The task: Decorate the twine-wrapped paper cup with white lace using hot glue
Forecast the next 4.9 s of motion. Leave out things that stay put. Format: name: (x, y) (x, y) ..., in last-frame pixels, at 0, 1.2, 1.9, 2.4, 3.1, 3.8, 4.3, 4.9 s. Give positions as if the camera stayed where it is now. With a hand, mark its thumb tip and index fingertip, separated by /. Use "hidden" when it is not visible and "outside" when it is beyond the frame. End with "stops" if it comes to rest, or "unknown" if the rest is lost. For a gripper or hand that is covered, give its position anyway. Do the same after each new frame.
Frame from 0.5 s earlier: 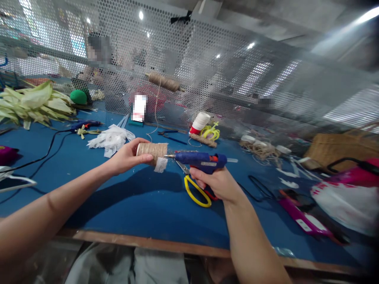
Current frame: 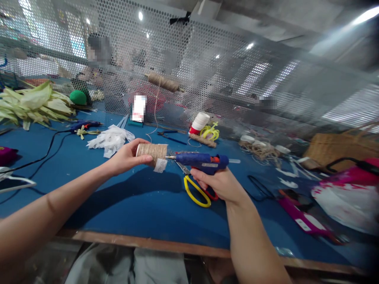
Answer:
blue hot glue gun: (204, 162) (202, 158) (203, 157) (205, 157) (207, 157) (203, 155) (200, 153) (197, 159)
left hand: (153, 157)/(150, 147) (154, 166)/(151, 146) (154, 166)/(151, 146) (153, 168)/(152, 144) (153, 167)/(152, 144) (153, 169)/(154, 145) (153, 168)/(154, 145) (152, 164)/(151, 142)
right hand: (190, 169)/(196, 177) (189, 165)/(193, 170) (189, 164)/(194, 171) (191, 163)/(196, 170) (191, 163)/(200, 176) (192, 164)/(192, 169) (192, 163)/(190, 168) (188, 168)/(188, 174)

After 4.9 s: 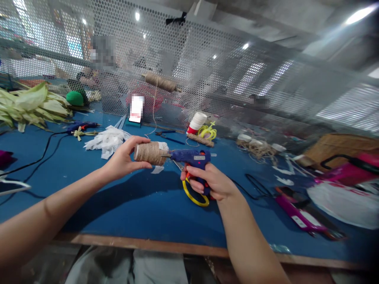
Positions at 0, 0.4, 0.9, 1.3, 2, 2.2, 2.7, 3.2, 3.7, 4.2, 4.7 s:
blue hot glue gun: (194, 159) (195, 157) (196, 158) (205, 156) (204, 156) (205, 157) (203, 158) (202, 156) (204, 157) (199, 158) (198, 160)
right hand: (186, 167)/(186, 174) (185, 165)/(185, 174) (187, 166)/(187, 173) (192, 164)/(193, 172) (192, 165)/(197, 174) (193, 166)/(198, 175) (191, 167)/(192, 173) (191, 164)/(192, 172) (192, 165)/(195, 174) (188, 167)/(189, 175) (187, 169)/(190, 176)

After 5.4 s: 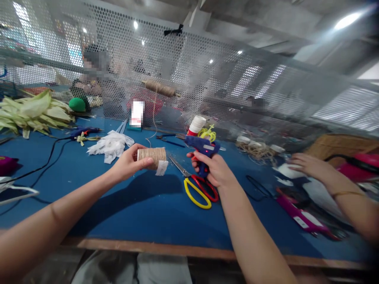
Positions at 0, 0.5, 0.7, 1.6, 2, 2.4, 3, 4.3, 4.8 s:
twine-wrapped paper cup with white lace trim: (152, 157) (152, 158) (152, 159) (160, 168) (159, 170) (155, 174) (152, 178) (148, 184) (154, 170)
blue hot glue gun: (203, 148) (193, 154) (189, 159) (191, 161) stops
left hand: (153, 159)/(148, 153) (152, 157)/(149, 154) (153, 155)/(150, 155) (157, 175)/(163, 165) (159, 180)/(163, 178) (152, 158)/(150, 160) (153, 157)/(150, 159) (150, 153)/(155, 166) (156, 186)/(156, 161)
right hand: (192, 152)/(192, 155) (190, 156)/(192, 162) (191, 158)/(191, 159) (164, 175)/(163, 171) (165, 181)/(164, 181) (164, 184)/(162, 181) (164, 193)/(159, 197) (162, 198)/(159, 205) (179, 180)/(176, 165)

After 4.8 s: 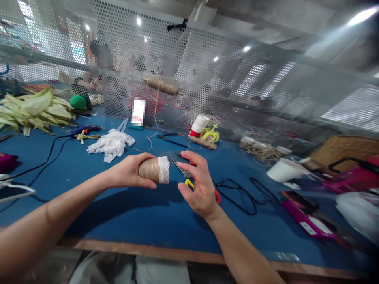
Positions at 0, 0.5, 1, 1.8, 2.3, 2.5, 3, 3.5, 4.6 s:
twine-wrapped paper cup with white lace trim: (154, 170) (157, 165) (163, 165) (165, 167) (165, 167) (164, 168) (164, 171) (163, 173) (161, 175)
left hand: (156, 187)/(156, 161) (161, 183)/(157, 157) (167, 179)/(154, 155) (158, 163)/(153, 166) (158, 164)/(154, 167) (158, 164)/(153, 167) (156, 160)/(150, 163) (155, 158)/(148, 157) (163, 171)/(158, 166)
right hand: (180, 182)/(177, 166) (176, 173)/(175, 167) (165, 174)/(162, 161) (161, 176)/(164, 158) (163, 175)/(164, 157) (163, 175)/(164, 158) (163, 177)/(163, 160) (164, 178)/(161, 162) (167, 171)/(163, 166)

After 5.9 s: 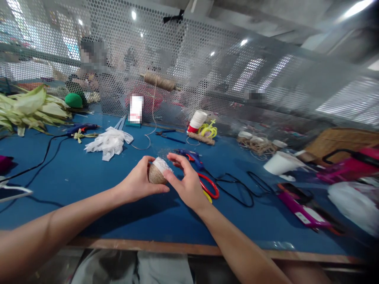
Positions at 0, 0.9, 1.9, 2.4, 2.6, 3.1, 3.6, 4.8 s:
twine-wrapped paper cup with white lace trim: (159, 171) (162, 167) (151, 160) (150, 159) (150, 159) (151, 159) (149, 156) (145, 151)
blue hot glue gun: (193, 158) (193, 158) (207, 143) (189, 162) stops
left hand: (170, 188)/(157, 163) (164, 185)/(164, 157) (143, 146)/(155, 158) (141, 146)/(154, 158) (142, 147)/(154, 158) (143, 146)/(156, 158) (141, 143)/(153, 155) (137, 139)/(149, 150)
right hand: (167, 171)/(169, 156) (200, 150)/(194, 162) (194, 149)/(195, 155) (183, 167)/(180, 169) stops

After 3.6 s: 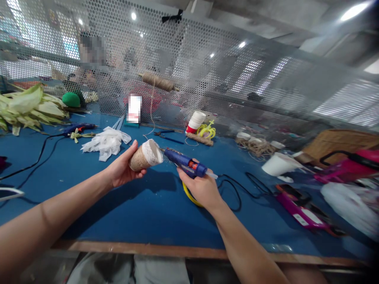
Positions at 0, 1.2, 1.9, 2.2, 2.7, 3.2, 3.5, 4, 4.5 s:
blue hot glue gun: (186, 163) (184, 164) (199, 153) (193, 154) (181, 158) (183, 158) (188, 159) (190, 158) (194, 154)
right hand: (181, 168)/(178, 168) (180, 170)/(177, 170) (189, 163)/(184, 163) (190, 159)/(185, 160) (183, 163)/(176, 166) (182, 163)/(177, 167) (178, 164)/(178, 173) (180, 165)/(184, 175) (187, 161)/(183, 168)

